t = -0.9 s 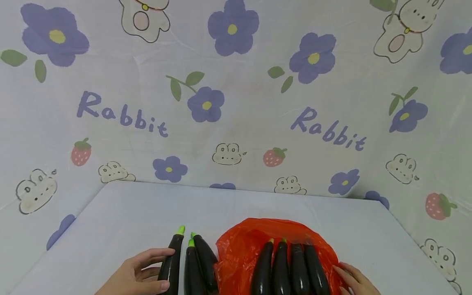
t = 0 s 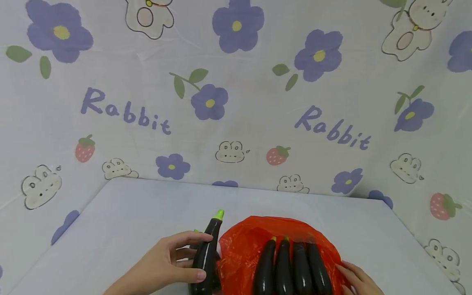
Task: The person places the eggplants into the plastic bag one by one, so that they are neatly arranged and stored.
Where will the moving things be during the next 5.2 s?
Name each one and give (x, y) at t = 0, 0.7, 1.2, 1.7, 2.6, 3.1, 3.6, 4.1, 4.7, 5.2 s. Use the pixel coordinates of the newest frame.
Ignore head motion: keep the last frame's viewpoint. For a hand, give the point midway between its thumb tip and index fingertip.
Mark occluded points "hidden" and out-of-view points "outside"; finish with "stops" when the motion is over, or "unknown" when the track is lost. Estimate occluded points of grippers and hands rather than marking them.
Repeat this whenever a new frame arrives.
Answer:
dark eggplant with green stem: (206, 254) (238, 259) (256, 264) (249, 265) stops
dark eggplant with green stem: (201, 281) (201, 281) (201, 281) (201, 281) (201, 281) (201, 281) (201, 281) (201, 281) (190, 284) (191, 285)
left hand: (215, 242) (246, 247) (265, 254) (259, 253) (259, 255) (259, 249) (221, 225) (189, 239) (196, 248) (200, 255)

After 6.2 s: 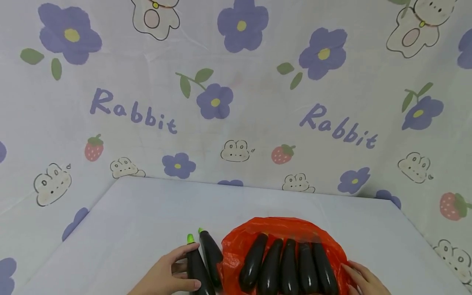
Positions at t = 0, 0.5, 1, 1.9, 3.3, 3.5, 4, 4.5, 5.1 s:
dark eggplant with green stem: (197, 269) (197, 268) (197, 269) (198, 269) (198, 269) (198, 266) (198, 260) (195, 247) (237, 241)
left hand: (207, 250) (207, 249) (208, 250) (208, 250) (210, 255) (210, 254) (208, 242) (206, 224) (246, 219)

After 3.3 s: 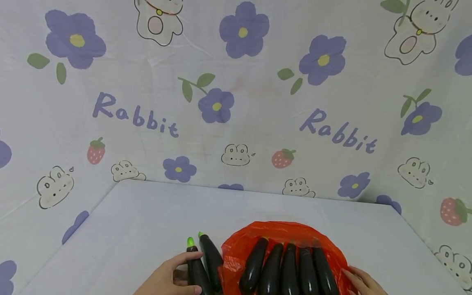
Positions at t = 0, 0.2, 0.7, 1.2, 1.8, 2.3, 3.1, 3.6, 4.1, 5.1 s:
dark eggplant with green stem: (198, 272) (198, 270) (199, 263) (195, 249) (237, 244) (257, 256) (266, 269) (253, 272) (257, 270) (265, 266)
left hand: (210, 258) (210, 258) (208, 245) (206, 227) (247, 222) (269, 234) (274, 247) (265, 249) (269, 245) (272, 238)

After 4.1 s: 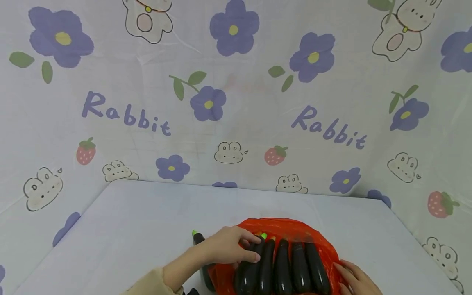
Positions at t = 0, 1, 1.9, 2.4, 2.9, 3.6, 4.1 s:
left hand: (262, 241) (265, 234) (213, 224) (205, 224) (213, 230) (213, 236) (217, 239)

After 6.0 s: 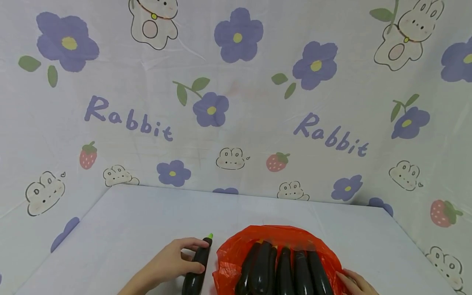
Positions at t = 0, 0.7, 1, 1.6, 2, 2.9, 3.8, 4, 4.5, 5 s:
dark eggplant with green stem: (198, 268) (198, 268) (198, 268) (200, 267) (215, 262) (259, 266) (294, 278) (297, 280) (299, 282) (298, 277)
left hand: (213, 246) (214, 246) (214, 247) (215, 246) (230, 239) (270, 240) (302, 253) (302, 255) (302, 259) (298, 249)

